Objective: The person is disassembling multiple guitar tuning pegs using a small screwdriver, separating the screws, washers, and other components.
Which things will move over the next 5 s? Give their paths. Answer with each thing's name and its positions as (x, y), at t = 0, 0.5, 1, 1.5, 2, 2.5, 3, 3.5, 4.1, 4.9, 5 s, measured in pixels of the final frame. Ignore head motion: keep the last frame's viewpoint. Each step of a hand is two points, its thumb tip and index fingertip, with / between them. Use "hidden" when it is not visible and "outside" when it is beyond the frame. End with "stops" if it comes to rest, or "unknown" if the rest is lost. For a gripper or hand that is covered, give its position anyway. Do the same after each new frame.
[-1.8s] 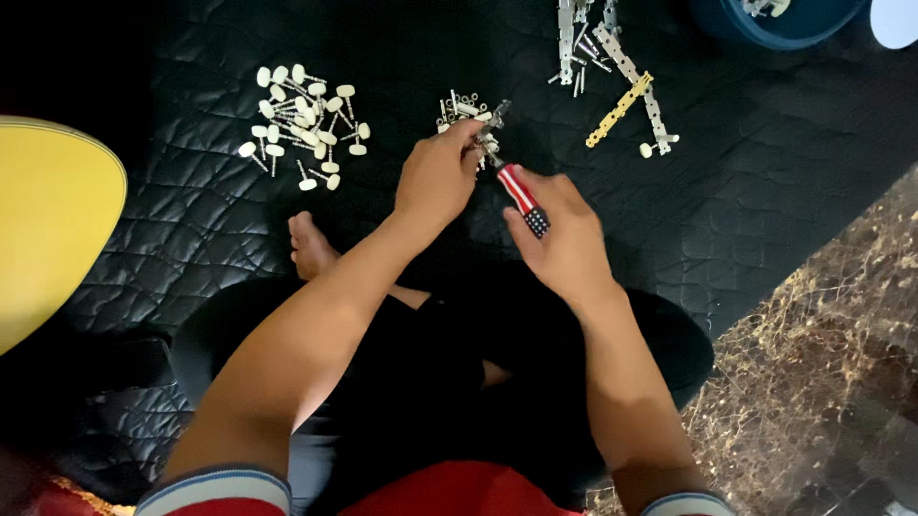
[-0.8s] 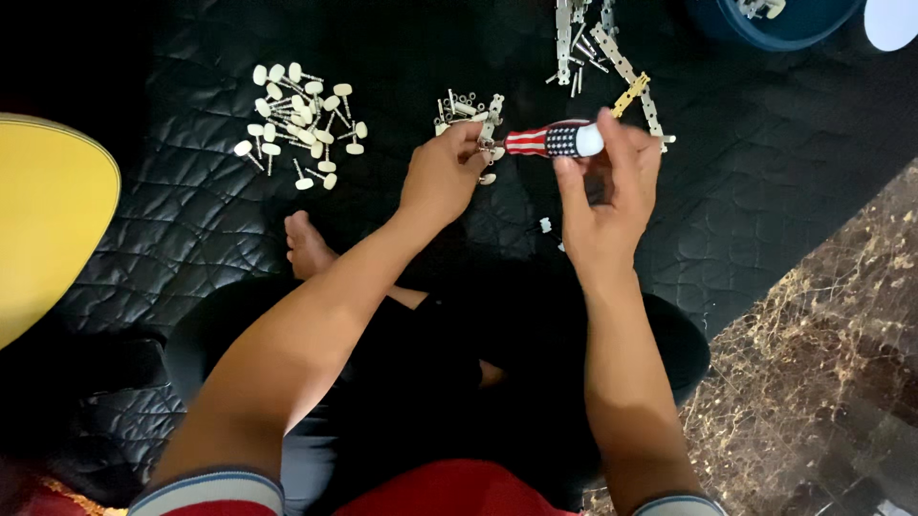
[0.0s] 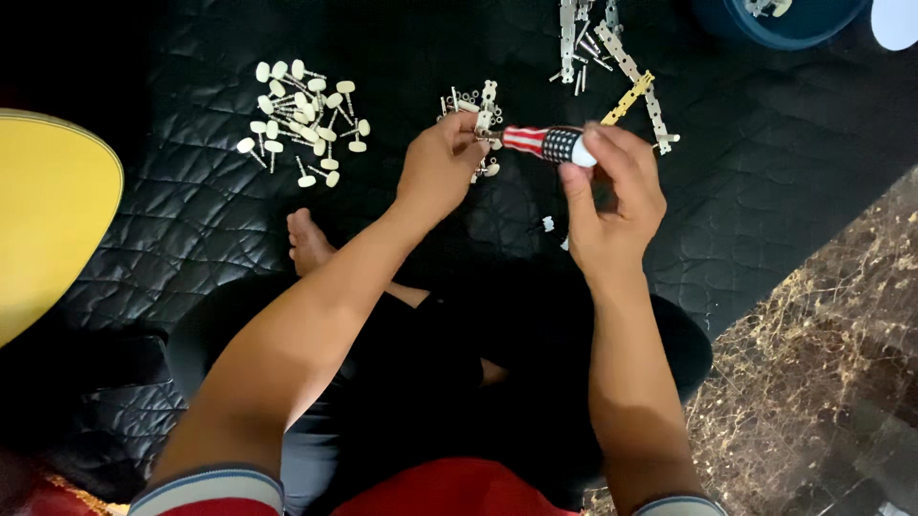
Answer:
silver metal tuning peg plate: (485, 118) (486, 120) (488, 115) (487, 116) (491, 118) (489, 118) (479, 119) (478, 117) (479, 117) (470, 125) (469, 127)
left hand: (483, 146)/(485, 124) (487, 148)/(487, 127) (487, 142)/(488, 120) (490, 146)/(490, 124) (492, 147)/(491, 124) (491, 146)/(490, 124) (480, 143)/(480, 124) (482, 143)/(482, 123) (482, 144)/(481, 124) (468, 148)/(467, 131) (467, 148)/(468, 131)
right hand: (568, 163)/(593, 128) (575, 165)/(591, 141) (578, 163)/(596, 142) (588, 158)/(608, 132) (587, 158)/(609, 137) (584, 158)/(614, 140) (571, 159)/(592, 141) (579, 150)/(604, 113) (579, 149)/(602, 116) (555, 168)/(560, 137) (554, 167)/(557, 137)

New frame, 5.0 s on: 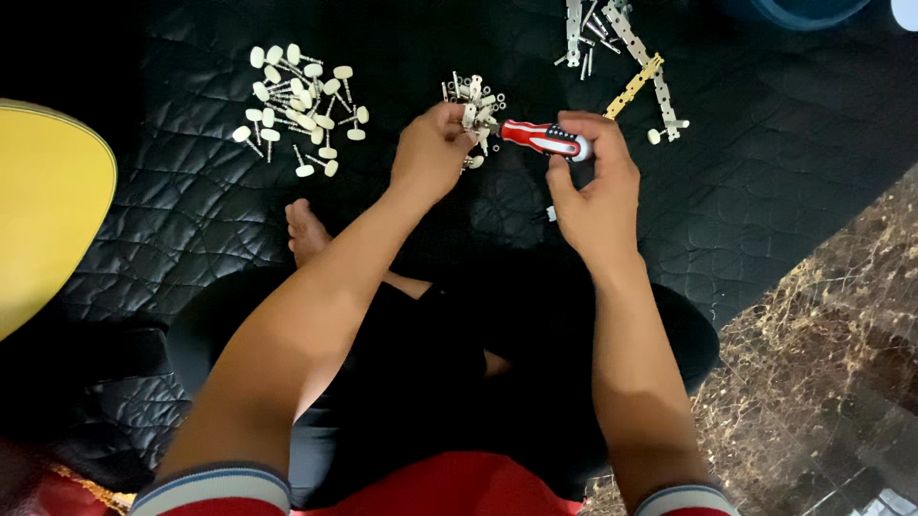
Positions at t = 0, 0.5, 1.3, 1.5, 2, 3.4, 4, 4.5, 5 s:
screwdriver with American flag handle: (536, 136) (534, 135) (557, 121) (558, 123) (560, 124) (580, 125) (558, 125) (535, 135) (516, 116)
silver metal tuning peg plate: (470, 113) (472, 117) (478, 99) (472, 87) (469, 91) (418, 32) (419, 26) (529, 90) (571, 127)
left hand: (469, 135)/(470, 117) (469, 139)/(472, 119) (467, 122)/(482, 97) (463, 114)/(477, 95) (458, 118)/(470, 102) (422, 66)/(424, 43) (423, 61)/(432, 38) (514, 133)/(520, 127) (550, 152)/(544, 132)
right hand: (559, 155)/(563, 123) (557, 153)/(556, 127) (591, 135)/(602, 113) (597, 131)/(604, 113) (604, 129)/(605, 111) (572, 147)/(584, 106) (549, 155)/(563, 110) (518, 147)/(533, 132) (462, 144)/(478, 133)

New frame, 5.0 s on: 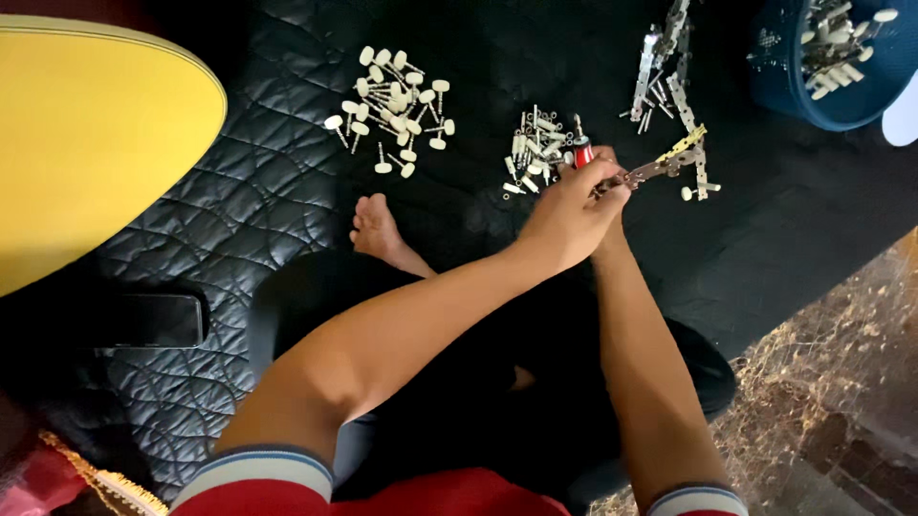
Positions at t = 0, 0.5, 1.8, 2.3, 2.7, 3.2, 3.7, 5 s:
screwdriver with American flag handle: (582, 152) (523, 139) (626, 199) (625, 197) (601, 194) (591, 191) (592, 195) (621, 180)
silver metal tuning peg plate: (648, 171) (652, 158) (620, 93) (626, 100) (598, 109) (587, 105) (580, 116) (574, 98)
left hand: (628, 189)/(619, 171) (639, 171)/(634, 154) (592, 138)/(605, 102) (598, 140)/(617, 115) (572, 146)/(589, 123) (572, 143)/(589, 123) (571, 145)/(593, 135) (573, 142)/(584, 125)
right hand: (528, 168)/(544, 161) (490, 152)/(508, 140) (619, 215)/(633, 180) (625, 217)/(625, 177) (598, 205)/(598, 175) (591, 208)/(588, 170) (599, 200)/(589, 177) (620, 196)/(627, 167)

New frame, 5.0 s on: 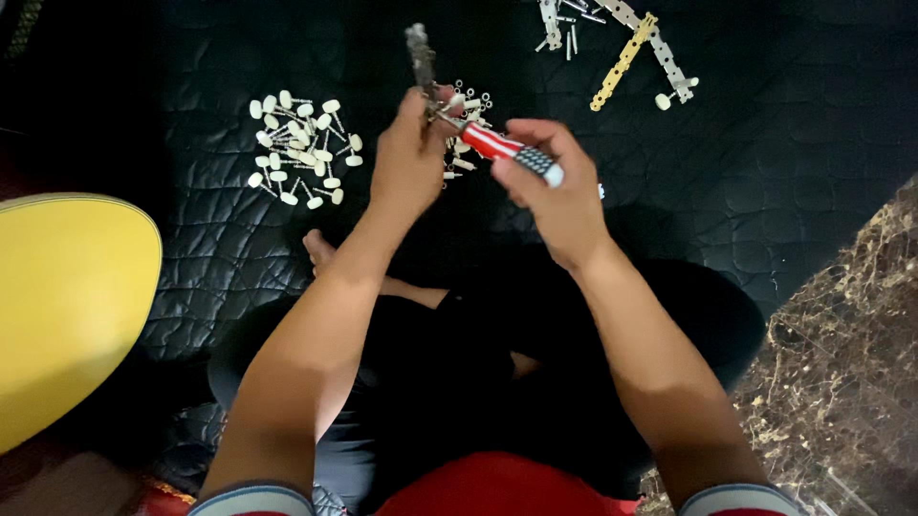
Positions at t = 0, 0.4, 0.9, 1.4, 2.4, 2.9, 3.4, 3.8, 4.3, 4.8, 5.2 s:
screwdriver with American flag handle: (499, 146) (483, 153) (512, 146) (505, 147) (521, 136) (525, 142) (523, 145) (528, 134) (524, 144) stops
silver metal tuning peg plate: (425, 76) (433, 83) (430, 82) (426, 82) (443, 90) (447, 89) (442, 83) (445, 85) (456, 94) (451, 94) (447, 91)
left hand: (446, 121)/(453, 98) (444, 126)/(456, 105) (454, 124)/(458, 101) (450, 123)/(456, 99) (459, 138)/(469, 111) (467, 140)/(472, 115) (462, 135)/(470, 111) (466, 137)/(470, 114) (468, 142)/(476, 125) (461, 143)/(468, 124) (461, 139)/(466, 121)
right hand: (499, 165)/(506, 128) (497, 190)/(478, 163) (520, 154)/(519, 123) (518, 156)/(520, 124) (541, 153)/(542, 123) (535, 157)/(544, 122) (540, 146)/(536, 129) (541, 153)/(555, 102) (535, 150)/(542, 120) (532, 148)/(532, 118) (527, 149)/(545, 114)

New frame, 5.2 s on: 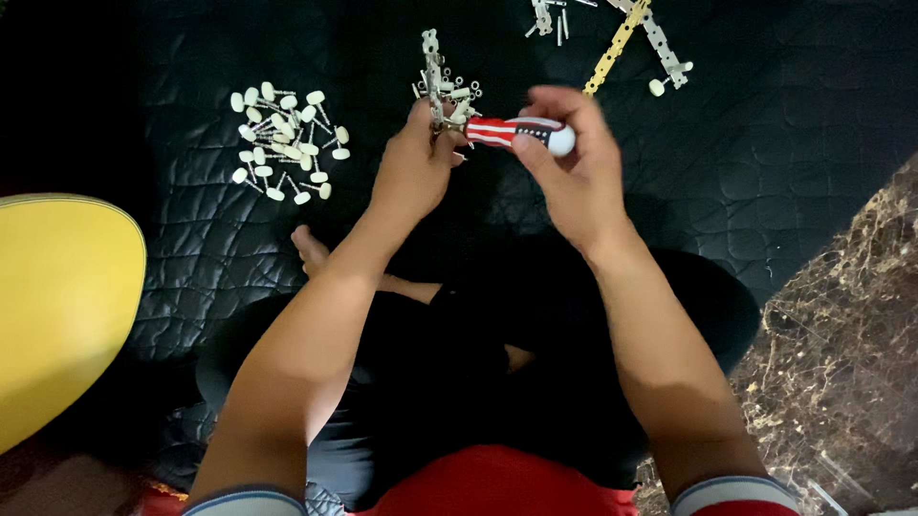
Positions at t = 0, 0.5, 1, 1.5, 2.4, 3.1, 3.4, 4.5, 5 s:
right hand: (516, 140)/(534, 104) (534, 143)/(531, 104) (516, 149)/(515, 111) (510, 148)/(529, 116) (503, 160)/(515, 113) (520, 144)/(534, 106) (523, 136)/(520, 116) (506, 161)/(518, 114) (506, 169)/(508, 141)

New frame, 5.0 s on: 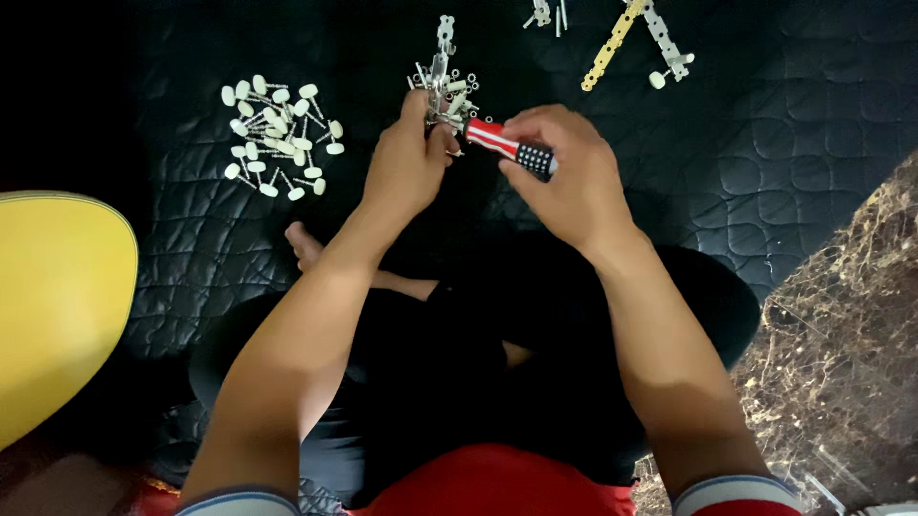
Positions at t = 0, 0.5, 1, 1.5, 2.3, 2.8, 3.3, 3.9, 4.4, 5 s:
screwdriver with American flag handle: (502, 145) (493, 131) (493, 145) (494, 133) (486, 144) (508, 134) (498, 142) (480, 148) (460, 147) (474, 151)
silver metal tuning peg plate: (439, 70) (427, 70) (428, 68) (421, 56) (422, 57) (434, 54) (439, 59) (446, 62) (446, 79) (427, 56)
left hand: (445, 127)/(447, 112) (440, 123)/(440, 109) (438, 124)/(438, 104) (436, 113)/(433, 95) (433, 116)/(439, 94) (443, 109)/(447, 86) (439, 115)/(451, 88) (433, 119)/(437, 99) (428, 128)/(432, 119) (426, 114)/(432, 95)
right hand: (504, 163)/(506, 134) (501, 150)/(515, 114) (502, 168)/(491, 144) (497, 147)/(497, 124) (502, 145)/(489, 116) (513, 145)/(504, 116) (506, 150)/(494, 123) (494, 152)/(482, 121) (480, 177)/(465, 153) (477, 161)/(458, 135)

